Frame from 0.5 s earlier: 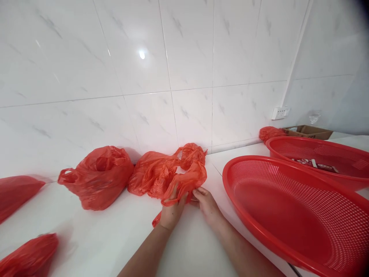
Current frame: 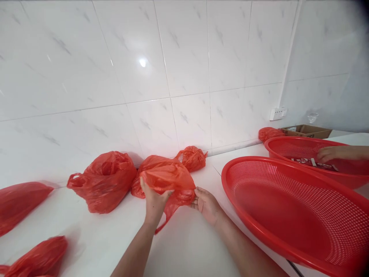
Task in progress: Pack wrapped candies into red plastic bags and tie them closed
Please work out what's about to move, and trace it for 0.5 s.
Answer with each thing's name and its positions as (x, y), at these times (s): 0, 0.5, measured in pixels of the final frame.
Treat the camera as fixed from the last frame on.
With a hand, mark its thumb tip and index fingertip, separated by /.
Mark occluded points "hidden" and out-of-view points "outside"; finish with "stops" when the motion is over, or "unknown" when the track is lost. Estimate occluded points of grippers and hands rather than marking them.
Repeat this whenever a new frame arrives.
red plastic bag: (170, 186) (174, 217)
left hand: (172, 186)/(150, 173) (169, 203)/(161, 180)

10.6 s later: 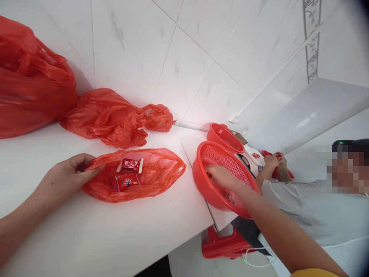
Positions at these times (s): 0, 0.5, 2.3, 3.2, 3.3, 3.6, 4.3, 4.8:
red plastic bag: (135, 175) (138, 175) hidden (143, 174) (142, 173) (138, 155) (132, 185) (134, 189)
red and gold wrapped candy: hidden (190, 143) (128, 174) (127, 175) (126, 175) hidden hidden hidden
orange wrapped candy: hidden hidden (222, 162) (146, 174) (145, 173) hidden hidden hidden

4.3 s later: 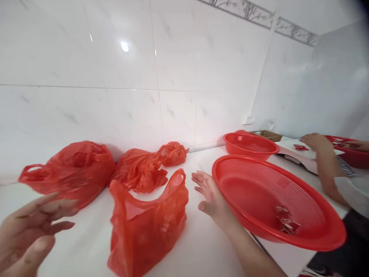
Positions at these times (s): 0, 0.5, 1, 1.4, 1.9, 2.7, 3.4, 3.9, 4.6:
red plastic bag: (149, 227) (150, 231) (162, 216) (160, 221) (164, 227) (164, 230) (168, 229) (178, 220) (171, 222)
right hand: (200, 204)/(197, 173) (165, 188)/(159, 191) (168, 177)/(155, 193) (158, 187)/(153, 189) (157, 191)/(158, 199) (160, 202)/(157, 197) (170, 191)/(163, 187) (178, 185)/(174, 183) (181, 181)/(181, 178)

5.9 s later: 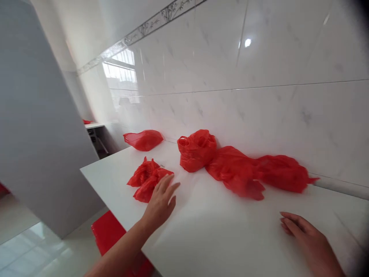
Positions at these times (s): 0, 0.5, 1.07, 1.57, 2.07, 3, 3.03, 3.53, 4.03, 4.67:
red plastic bag: (247, 183) (247, 183) (247, 183) (249, 180) (247, 186) (237, 186) (237, 186) (231, 186) (208, 187) (228, 189)
red plastic bag: hidden hidden hidden hidden (256, 185) (268, 201) (269, 202) (280, 198) (272, 188) (255, 180)
left hand: (172, 199)/(180, 186) (226, 253)/(231, 231) (232, 220)/(229, 199) (245, 185)/(241, 171) (238, 193)/(243, 190) unknown

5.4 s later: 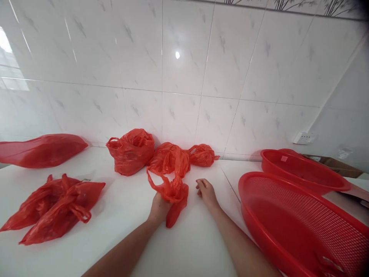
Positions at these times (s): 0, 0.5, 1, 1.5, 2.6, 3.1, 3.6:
red plastic bag: (173, 194) (189, 186) (186, 182) (200, 188) (184, 196) (175, 190) (179, 202)
left hand: (176, 195)/(174, 197) (190, 195)/(187, 193) unknown
right hand: (198, 181)/(195, 183) (191, 186)/(191, 190) (226, 178)/(221, 187) (217, 181)/(218, 178) (194, 201)/(188, 196) (185, 201)/(187, 193) (193, 214)/(190, 204)

